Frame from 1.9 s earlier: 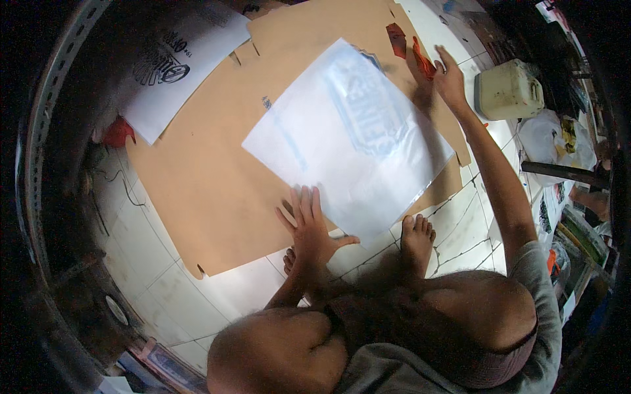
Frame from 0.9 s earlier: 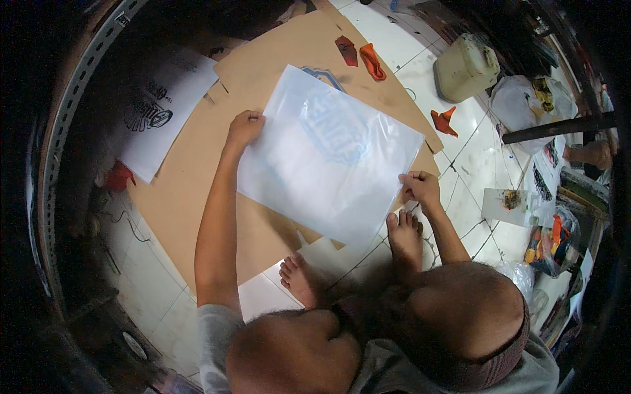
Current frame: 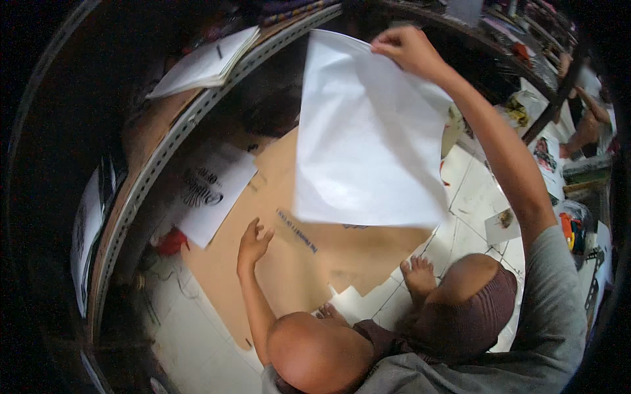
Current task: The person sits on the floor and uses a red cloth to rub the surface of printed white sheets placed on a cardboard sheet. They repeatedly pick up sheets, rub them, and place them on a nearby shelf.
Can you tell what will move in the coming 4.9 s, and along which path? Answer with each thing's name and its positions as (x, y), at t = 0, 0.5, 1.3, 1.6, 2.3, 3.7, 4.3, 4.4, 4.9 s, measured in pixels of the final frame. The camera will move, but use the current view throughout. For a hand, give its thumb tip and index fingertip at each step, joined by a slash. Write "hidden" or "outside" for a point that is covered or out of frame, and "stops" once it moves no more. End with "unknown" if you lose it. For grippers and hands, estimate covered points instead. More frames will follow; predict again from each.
plain white plastic sheet: (370, 138) outside outside outside hidden (608, 168) (607, 174) (607, 173) hidden
left hand: (271, 229)/(256, 220) (334, 147)/(322, 131) (239, 67)/(254, 56) (230, 72)/(247, 61) (394, 224)/(391, 185) (385, 230)/(381, 193) (383, 230)/(375, 193) (383, 231)/(376, 193) (357, 238)/(354, 219)

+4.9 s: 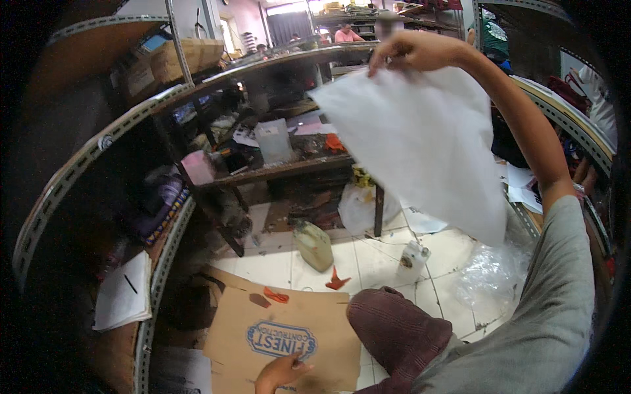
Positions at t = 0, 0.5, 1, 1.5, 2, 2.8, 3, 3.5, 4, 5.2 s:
plain white plastic sheet: (424, 143) (237, 44) (298, 36) hidden hidden hidden hidden hidden hidden hidden
white sheet with black Outsider's logo: (182, 372) (182, 372) (182, 372) (182, 372) (180, 391) outside outside outside (172, 377) (191, 318)
left hand: (310, 368)/(300, 357) (266, 384)/(259, 379) (269, 368)/(256, 367) (230, 390)/outside outside outside outside outside unknown
right hand: (395, 77)/(375, 82) outside (379, 94)/(369, 81) (368, 211)/(358, 204) (276, 207)/(261, 208) (309, 357)/(303, 358) (316, 362)/(312, 362) (277, 378)/(258, 384) (122, 353)/(116, 346) (147, 233)/(148, 226)

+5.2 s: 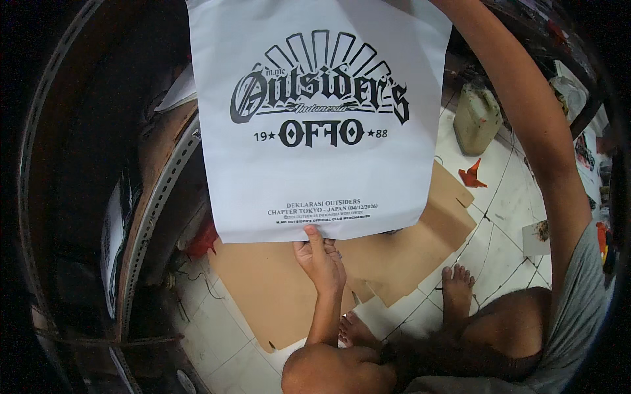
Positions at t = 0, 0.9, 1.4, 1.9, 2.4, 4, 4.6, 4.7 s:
white sheet with black Outsider's logo: (317, 113) (322, 112) (318, 215) (314, 242) (323, 239) stops
large orange-red cloth: (402, 150) (402, 150) (402, 150) (402, 150) (402, 150) (483, 119) (503, 75) (501, 74)
small pointed orange cloth scrap: (471, 175) (471, 175) (471, 175) (474, 162) (427, 109) (419, 97) stops
left hand: (304, 228)/(304, 214) (317, 223)/(320, 216) (250, 263)/(252, 262) (252, 260)/(245, 260) (310, 274)/(293, 262) (415, 268)/(412, 258) (365, 322)/(362, 309) (347, 306)/(340, 290)
right hand: outside outside (366, 159)/(369, 161) (453, 177)/(454, 168) (423, 116)/(433, 114) (482, 114)/(482, 109) (490, 81)/(495, 63) (487, 90)/(493, 64)

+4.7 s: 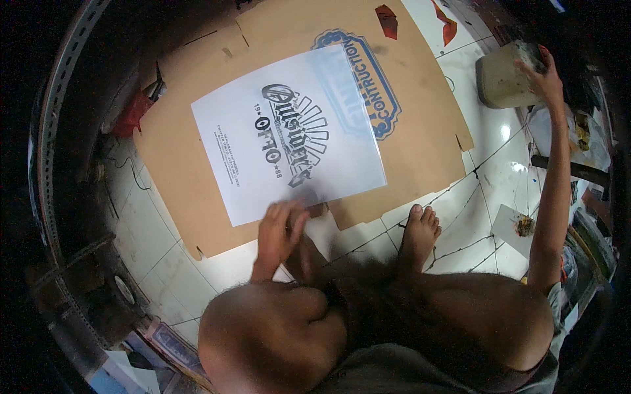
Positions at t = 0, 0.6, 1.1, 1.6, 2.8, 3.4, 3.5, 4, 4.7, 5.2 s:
white sheet with black Outsider's logo: (288, 135) (288, 135) (275, 133) outside outside hidden hidden outside hidden outside
large orange-red cloth: (543, 58) (538, 51) (534, 45) (528, 44) (521, 38) (558, 115) stops
yellowish plastic jerrycan: (509, 77) (510, 73) (507, 69) (509, 73) hidden (521, 68) stops
left hand: (302, 215)/(297, 195) (326, 115)/(350, 103) (352, 102)/(358, 96) unknown
right hand: (522, 58)/(539, 45) (516, 56)/(540, 41) (503, 55)/(528, 39) (498, 55)/(525, 37) (491, 46)/(513, 29) (532, 163)/(583, 93) (495, 156)/(555, 61) (261, 60)/outside unknown

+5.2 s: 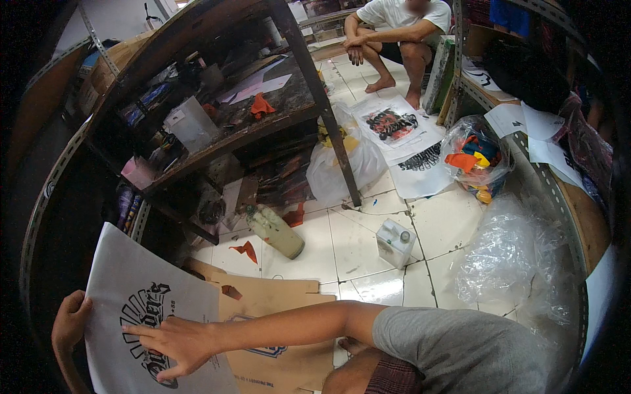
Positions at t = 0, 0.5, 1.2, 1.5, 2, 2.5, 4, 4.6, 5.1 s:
white sheet with black Outsider's logo: (153, 323) (142, 323) (159, 340) (188, 335) (250, 363) (251, 361) (228, 371) (227, 383) (232, 385)
large orange-red cloth: (295, 215) (295, 215) (295, 215) (295, 215) (295, 215) (284, 198) (217, 222) (257, 211) (272, 232)
yellowish plastic jerrycan: (275, 231) (275, 231) (275, 231) (275, 231) (275, 231) (275, 231) (269, 220) (273, 206) (266, 194)
left hand: (88, 298)/(92, 306) (82, 293)/(88, 298) (93, 311)/(98, 309) (140, 344)/(148, 347) outside outside outside stops
right hand: (172, 380)/(157, 344) (172, 385)/(153, 350) (175, 326)/(180, 306) (272, 174)/(277, 167) (300, 175)/(299, 173) (296, 200)/(298, 195) (257, 198)/(253, 172) (272, 175)/(281, 174) (280, 178)/(281, 183)

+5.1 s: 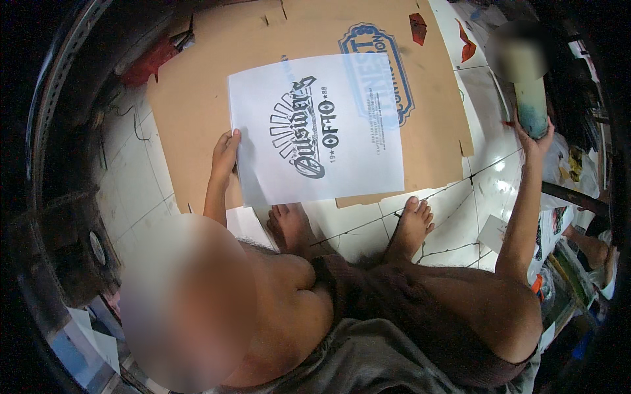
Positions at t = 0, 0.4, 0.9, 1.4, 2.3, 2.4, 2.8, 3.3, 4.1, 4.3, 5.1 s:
white sheet with black Outsider's logo: (317, 130) (309, 93) stops
large orange-red cloth: (527, 134) (544, 77) (558, 87) (563, 79) hidden outside (507, 12) (506, 41) (560, 153) (565, 205) (291, 166)
yellowish plastic jerrycan: (529, 94) (515, 102) (534, 115) (541, 115) stops
thin pink-handled tool: hidden hidden hidden hidden hidden hidden hidden (546, 76) hidden hidden (355, 149)
left hand: (239, 130)/(240, 134) (242, 144)/(234, 106) (270, 147)/(256, 128) (532, 71)/(518, 37) outside outside outside (492, 46)/(479, 38) (540, 140)/(558, 134) (568, 179)/(591, 166) (311, 119)/(307, 64)
right hand: (547, 117)/(534, 106) (531, 89)/(550, 83) (562, 92)/(564, 95) (546, 68)/(523, 60) unknown

